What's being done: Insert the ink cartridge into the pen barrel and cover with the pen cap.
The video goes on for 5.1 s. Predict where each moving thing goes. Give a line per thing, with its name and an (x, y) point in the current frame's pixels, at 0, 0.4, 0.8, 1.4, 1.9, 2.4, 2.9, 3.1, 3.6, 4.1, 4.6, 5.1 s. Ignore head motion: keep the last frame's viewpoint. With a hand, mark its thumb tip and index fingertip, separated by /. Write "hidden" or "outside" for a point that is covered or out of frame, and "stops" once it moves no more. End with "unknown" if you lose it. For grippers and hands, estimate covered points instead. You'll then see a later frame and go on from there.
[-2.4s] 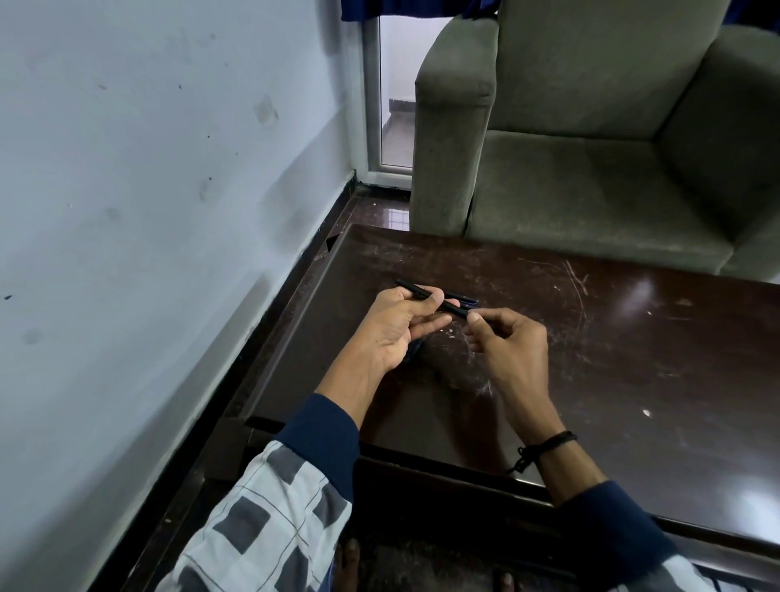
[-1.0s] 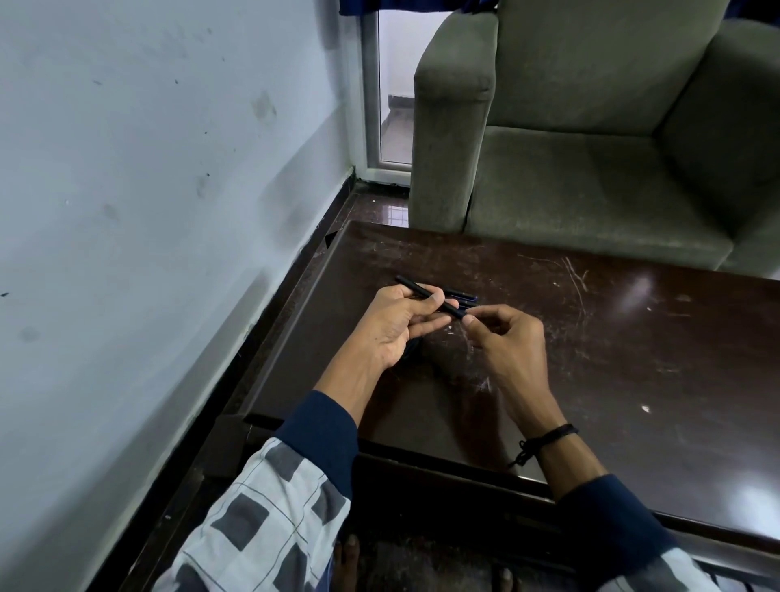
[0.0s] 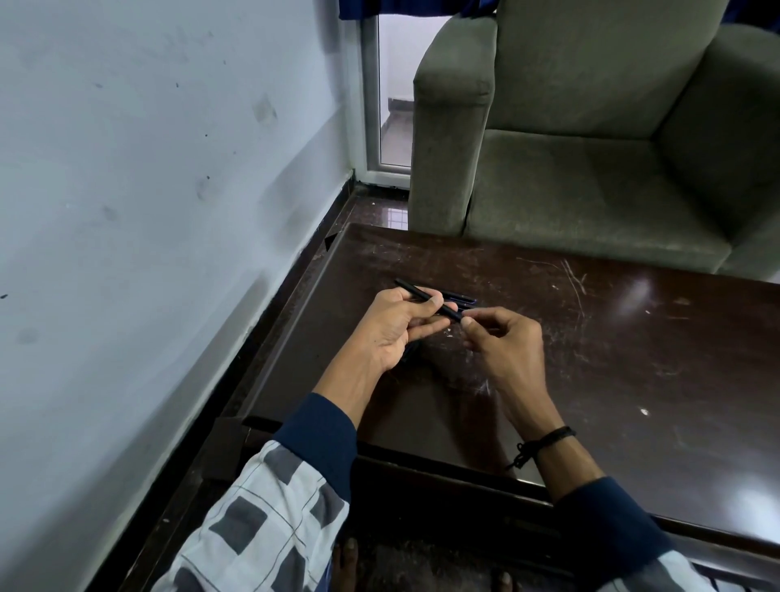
black pen barrel: (420, 293) (421, 294) (420, 293) (421, 293) (418, 290) (394, 282) (387, 283) (397, 286) (418, 293) (407, 289) stops
black pen grip with blue tip: (456, 316) (459, 317) (461, 317) (458, 316) (461, 315) (479, 319) (451, 381) (459, 382) stops
blue ink cartridge: hidden hidden hidden hidden (445, 306) (447, 302) (436, 293) (444, 296) (463, 304) (491, 299) (559, 388) (542, 406)
left hand: (441, 303)/(441, 296) (440, 303)/(440, 295) (440, 302)/(440, 295) (441, 302)/(441, 296) (438, 297)/(437, 292) (408, 284)/(408, 277) (402, 282)/(402, 278) (411, 285)/(412, 281) (432, 293)/(434, 289) (421, 288)/(421, 284) (426, 289)/(426, 287) (419, 285)/(420, 284)
right hand: (464, 320)/(463, 314) (460, 322)/(464, 307) (458, 323)/(467, 302) (463, 319)/(466, 310) (463, 324)/(466, 314) (482, 328)/(482, 318) (459, 387)/(453, 381) (460, 345)/(464, 335) (482, 316)/(478, 310) (531, 301)/(531, 299) (541, 340)/(548, 346) (540, 352)/(552, 358)

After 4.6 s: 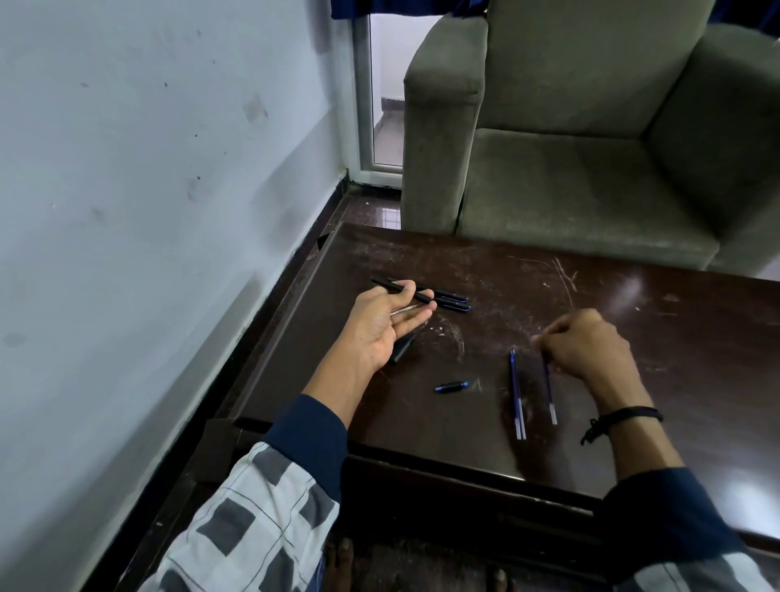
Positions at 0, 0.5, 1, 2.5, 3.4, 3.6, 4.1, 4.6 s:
black pen barrel: (402, 289) (397, 287) (365, 274) (330, 264) (337, 264) stops
blue ink cartridge: (548, 386) (533, 404) (534, 406) (503, 415) stops
blue ink cartridge: hidden hidden hidden (342, 364) (342, 364) (342, 364) (342, 364) (360, 357)
left hand: (417, 289)/(417, 286) (410, 285)/(411, 283) (379, 272)/(377, 271) (344, 259)/(341, 259) (351, 259)/(348, 259) stops
right hand: (532, 338)/(539, 344) (532, 350)/(543, 356) (542, 356)/(548, 356) (498, 465)/(473, 450) (449, 381)/(433, 359) (456, 381)/(443, 349) (373, 405)/(353, 377) (364, 408)/(350, 404)

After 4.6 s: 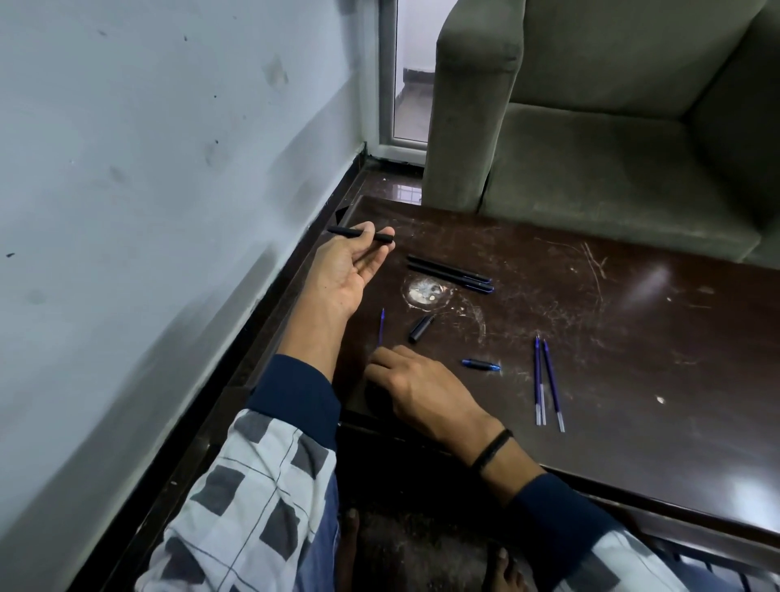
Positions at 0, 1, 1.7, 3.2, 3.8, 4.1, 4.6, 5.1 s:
black pen barrel: (361, 233) (447, 271) (450, 273) (435, 270) (417, 264) (425, 267) (423, 267) (440, 276)
black pen grip with blue tip: (481, 365) (481, 365) (481, 365) (481, 365) (482, 323) (492, 310) (493, 319) (481, 308)
blue ink cartridge: (380, 332) hidden hidden (471, 297) (456, 287) (463, 295) (463, 297) hidden
left hand: (375, 230)/(372, 229) (465, 279)/(465, 272) (468, 280)/(467, 275) (451, 273)/(450, 270) (431, 265)/(431, 262) (440, 269)/(439, 267) (439, 270)/(439, 267) (460, 282)/(459, 278)
right hand: (383, 383)/(369, 379) (481, 296)/(481, 294) (477, 302)/(484, 299) (479, 304)/(483, 302) (476, 330)/(481, 324) (485, 311)/(491, 303) (489, 319)/(489, 312) (481, 313)/(483, 302)

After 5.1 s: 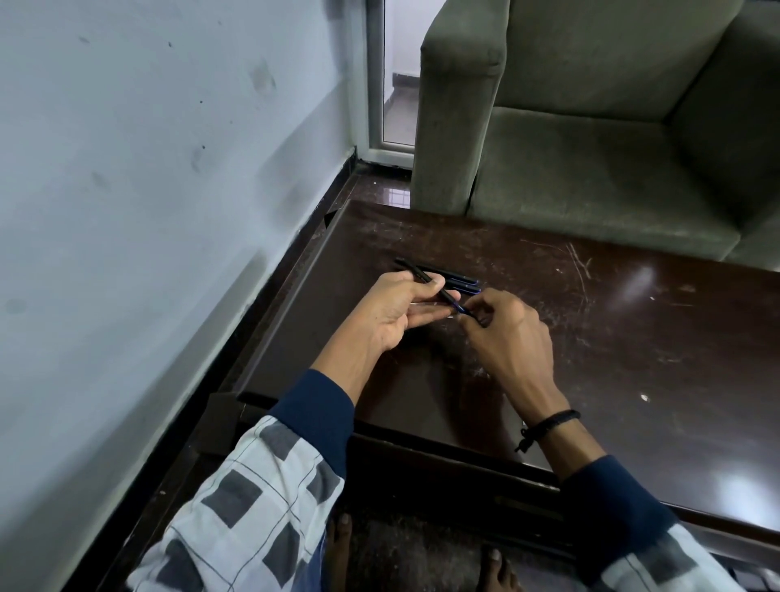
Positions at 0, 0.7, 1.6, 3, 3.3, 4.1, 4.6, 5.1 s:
right hand: (466, 315)/(468, 304) (460, 314)/(463, 304) (461, 311)/(465, 305) (457, 310)/(469, 302) (455, 309)/(469, 296) (459, 307)/(470, 302) (465, 298)/(468, 308) (461, 308)/(469, 307)

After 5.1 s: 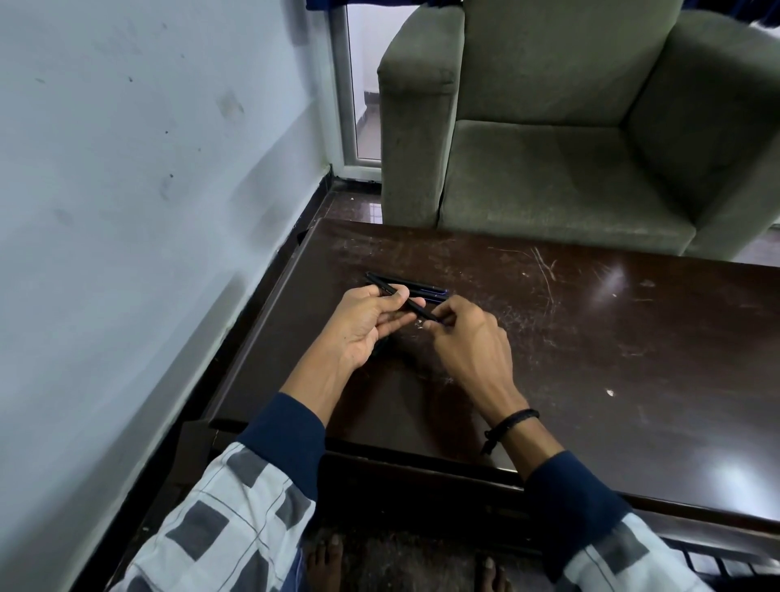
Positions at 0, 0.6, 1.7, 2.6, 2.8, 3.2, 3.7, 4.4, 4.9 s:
black pen barrel: (392, 290) (393, 292) (361, 280) (366, 279) (374, 282) (390, 293) (395, 303) (392, 290) (396, 294)
black pen grip with blue tip: (433, 317) (424, 314) (400, 292) (400, 294) (408, 304) (415, 310) hidden hidden hidden
black pen cap: (379, 344) (379, 344) (379, 344) (430, 315) (433, 315) (434, 317) (434, 321) (424, 295) (428, 299)
left hand: (407, 294)/(410, 289) (409, 295)/(412, 291) (370, 274)/(369, 272) (372, 273)/(374, 270) (382, 278)/(383, 275) (400, 289)/(400, 285) (410, 303)/(412, 299) (340, 281)/(323, 277) (345, 283)/(338, 272)
right hand: (427, 319)/(435, 317) (431, 315)/(432, 324) (445, 344)/(449, 340) (435, 321)/(432, 308) (435, 321)/(431, 306) (428, 322)/(424, 303) (439, 332)/(435, 321) (433, 298)/(428, 291) (433, 310)/(432, 297)

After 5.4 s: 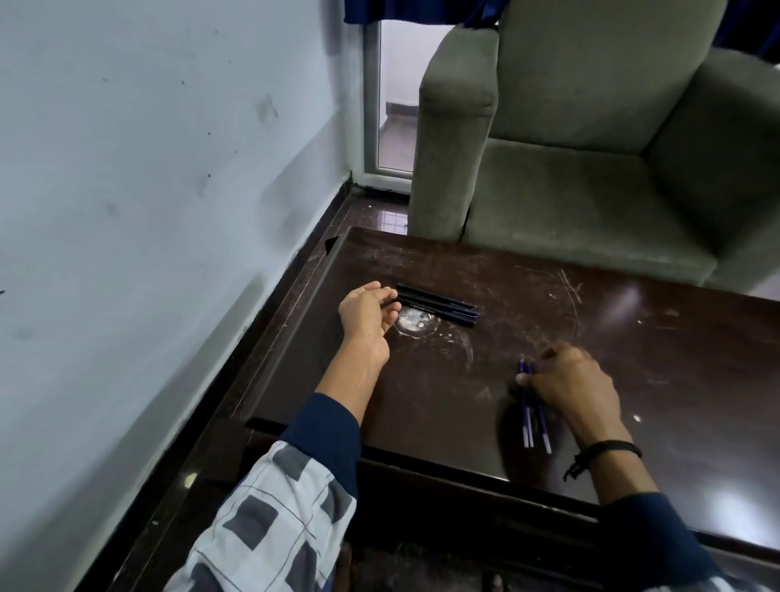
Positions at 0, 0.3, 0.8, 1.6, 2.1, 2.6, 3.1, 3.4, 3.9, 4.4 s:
black pen barrel: (430, 311) (430, 311) (430, 311) (430, 311) (424, 315) (478, 395) (486, 412) (492, 416) (504, 417) (504, 410)
black pen cap: (461, 321) (461, 321) (461, 321) (454, 318) (451, 316) hidden hidden hidden hidden (506, 362)
bunch of blue ink cartridges: (525, 404) (515, 387) (385, 366) (371, 369) stops
pair of black capped pens: (438, 302) (438, 302) (438, 302) (438, 302) (434, 308) (491, 392) (505, 391) (508, 393) (515, 398) (515, 399)
left hand: (388, 295)/(383, 285) (371, 288)/(364, 278) (341, 277)/(336, 268) (339, 276)/(335, 268) (349, 274)/(345, 268) (478, 362)/(476, 356) (509, 403)/(502, 381) (516, 409)/(507, 374) (520, 416)/(512, 376) (510, 395)/(502, 365)
right hand: (515, 380)/(539, 364) (513, 398)/(517, 392) (383, 368)/(388, 352) (437, 328)/(436, 321) (444, 313)/(441, 301) (530, 369)/(487, 366) (523, 358)/(514, 351) (525, 350)/(518, 335) (523, 353)/(509, 343) (526, 350)/(514, 338)

